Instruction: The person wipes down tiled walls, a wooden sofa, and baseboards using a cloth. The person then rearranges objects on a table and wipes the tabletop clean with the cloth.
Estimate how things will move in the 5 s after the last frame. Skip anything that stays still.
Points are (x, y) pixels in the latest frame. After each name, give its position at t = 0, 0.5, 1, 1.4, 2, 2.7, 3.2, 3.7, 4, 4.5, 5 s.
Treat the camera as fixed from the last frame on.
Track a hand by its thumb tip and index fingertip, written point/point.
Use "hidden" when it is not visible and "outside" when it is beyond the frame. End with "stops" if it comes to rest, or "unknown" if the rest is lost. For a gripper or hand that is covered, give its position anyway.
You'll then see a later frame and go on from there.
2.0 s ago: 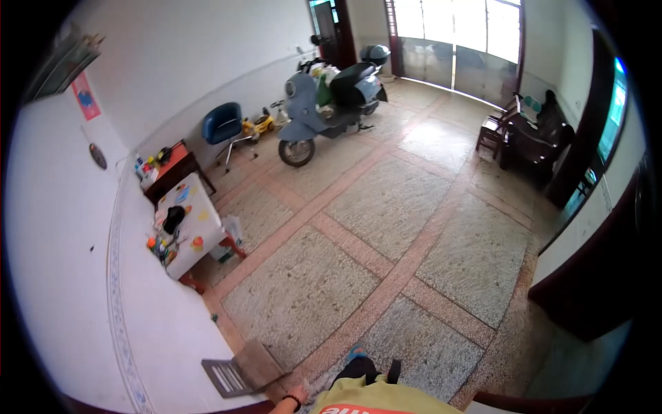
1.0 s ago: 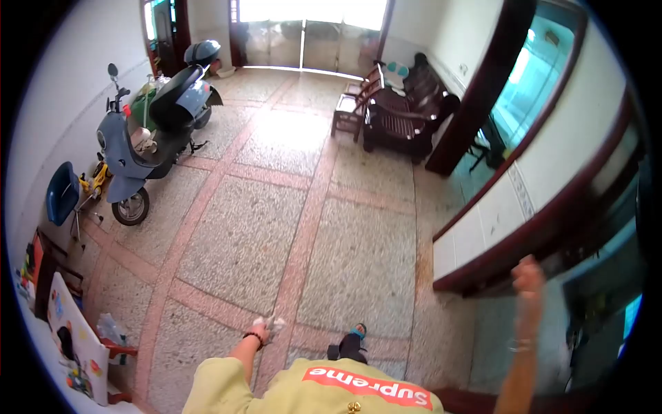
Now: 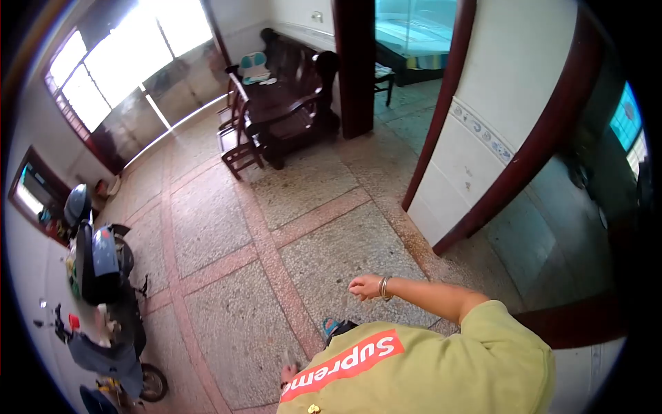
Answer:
beige cleaning cloth: (362, 324) (377, 221) (433, 230) (494, 184) (505, 158) (450, 103) (494, 158) (467, 136) (439, 140) (474, 190) (443, 157)
left hand: (296, 367)/(292, 368) (350, 262)/(355, 254) (403, 242)/(410, 235) (371, 236)/(373, 234) (355, 191)/(356, 193) (364, 193)/(365, 195) (372, 188)/(373, 190) (361, 187)/(362, 189) (348, 206)/(348, 209) (330, 232)/(331, 234) (339, 239)/(338, 241)
right hand: (350, 290)/(350, 292) (376, 249)/(370, 253) (431, 239)/(428, 230) (493, 180)/(495, 175) (505, 152)/(508, 149) (444, 101)/(447, 99) (491, 156)/(496, 151) (461, 138)/(461, 131) (437, 142)/(435, 136) (475, 185)/(474, 181) (446, 164)/(446, 161)

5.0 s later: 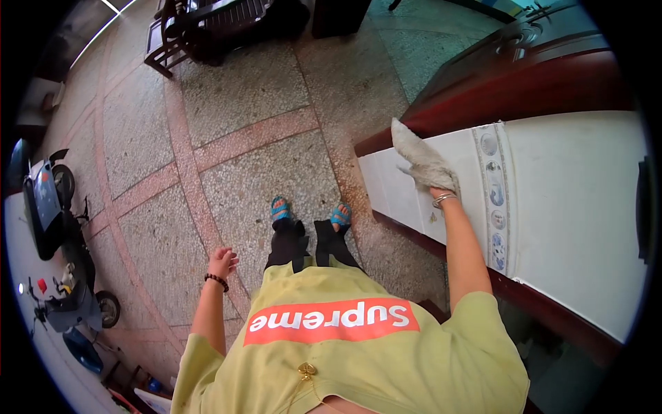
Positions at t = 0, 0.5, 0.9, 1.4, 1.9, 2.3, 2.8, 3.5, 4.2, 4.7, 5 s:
beige cleaning cloth: (424, 160) (420, 218) (430, 223) (423, 200) (410, 207) (427, 215) (401, 149) (433, 119) (457, 227) (422, 130) (401, 190)
left hand: (230, 253)/(231, 250) (266, 299)/(265, 297) (261, 294)/(261, 290) (259, 311)/(258, 308) (264, 317)/(264, 314) (257, 303)/(257, 301) (267, 319)/(266, 316) (260, 301)/(260, 297) (267, 305)/(267, 302) (270, 318)/(271, 316) (289, 328)/(290, 326)
right hand: (422, 177)/(424, 167) (400, 228)/(405, 211) (417, 217)/(421, 198) (413, 209)/(408, 190) (412, 232)/(406, 207) (421, 235)/(430, 207) (407, 180)/(408, 148) (442, 160)/(444, 119) (457, 242)/(470, 209) (437, 148)/(440, 132) (414, 202)/(405, 193)

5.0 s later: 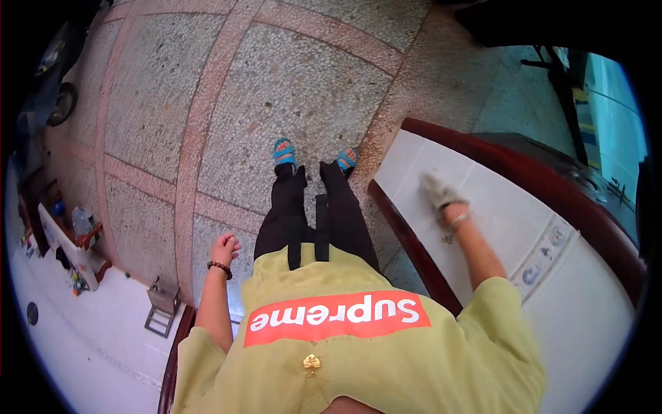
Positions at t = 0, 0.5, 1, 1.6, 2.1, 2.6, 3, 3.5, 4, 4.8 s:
beige cleaning cloth: (441, 193) (441, 168) (384, 201) (416, 135) (382, 192) (385, 193) (375, 176) (388, 139) (380, 159) (403, 173)
left hand: (232, 238)/(233, 235) (240, 250)/(240, 248) (231, 260)/(232, 259) (236, 256)/(236, 256) (237, 254)/(237, 254) (240, 248)/(240, 247) (228, 244)/(227, 244) (233, 232)/(235, 236) (230, 241)/(228, 241) (337, 158)/(337, 155)
right hand: (443, 212)/(441, 198) (451, 170)/(449, 171) (388, 212)/(389, 213) (412, 154)/(413, 154) (392, 193)/(393, 195) (389, 204)/(389, 205) (376, 188)/(377, 190) (395, 137)/(394, 139) (389, 167)/(390, 169) (399, 185)/(402, 182)

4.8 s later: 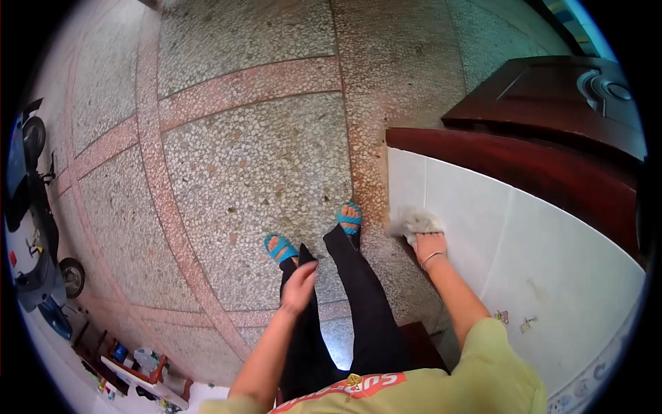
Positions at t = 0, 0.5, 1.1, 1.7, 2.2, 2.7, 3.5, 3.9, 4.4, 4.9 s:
beige cleaning cloth: (414, 223) (429, 205) (429, 211) (494, 218) (450, 280) outside hidden hidden hidden hidden
left hand: (315, 275)/(316, 265) (438, 229)/(432, 222) (429, 192)/(419, 183) (511, 240)/(499, 199) (457, 265)/(450, 245) (181, 394)/(204, 407) unknown
right hand: (416, 244)/(418, 234) (417, 275)/(425, 256) (423, 251)/(434, 239) (469, 289)/(483, 273) (433, 327)/(439, 311) outside unknown

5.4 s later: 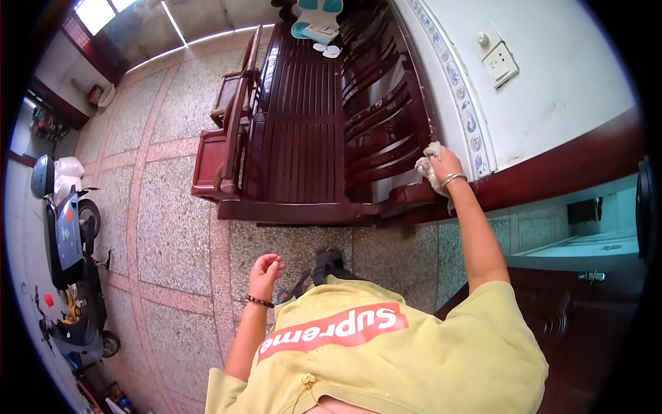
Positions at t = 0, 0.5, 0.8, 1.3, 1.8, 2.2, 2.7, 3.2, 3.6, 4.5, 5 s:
beige cleaning cloth: (430, 168) (420, 113) (420, 97) (425, 128) (431, 163) (410, 136) (384, 156) (348, 205) (343, 205) (311, 220) (380, 235)
right hand: (430, 159)/(437, 150) (422, 104)/(422, 101) (420, 88)/(421, 82) (421, 124)/(429, 108) (430, 176)/(444, 150) (427, 139)/(413, 121) (390, 152)/(387, 147) (355, 209)/(357, 206) (346, 220)/(347, 210) (327, 212)/(331, 217) (378, 224)/(376, 226)

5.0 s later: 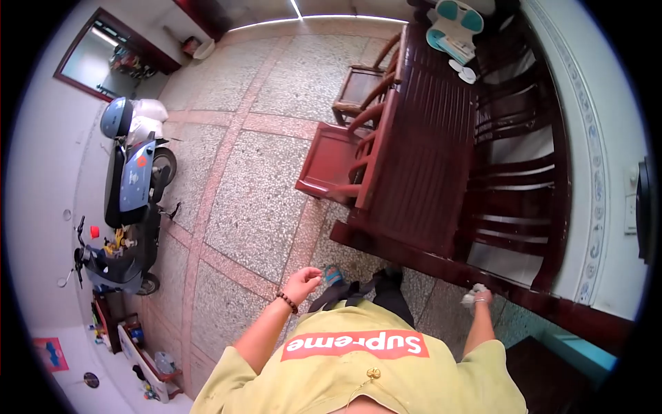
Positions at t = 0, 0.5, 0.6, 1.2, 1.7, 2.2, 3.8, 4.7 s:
beige cleaning cloth: (473, 297) (397, 180) (377, 155) hidden hidden hidden hidden (150, 347)
small red wooden chair: (342, 164) (342, 164) (342, 164) (342, 164) (342, 164) (342, 164) hidden (167, 339)
left hand: (317, 278)/(318, 273) (248, 262)/(251, 258) (231, 260)/(233, 257) (204, 248)/(207, 248) (203, 225)/(205, 226) (206, 244)/(211, 246) (217, 353)/(217, 349) (198, 387)/(197, 384)
right hand: (476, 286)/(473, 287) (404, 194)/(408, 184) (377, 178)/(382, 164) (306, 153)/(311, 139) (271, 161)/(272, 152) (254, 170)/(254, 164) (148, 269)/(150, 264) (148, 343)/(146, 345)

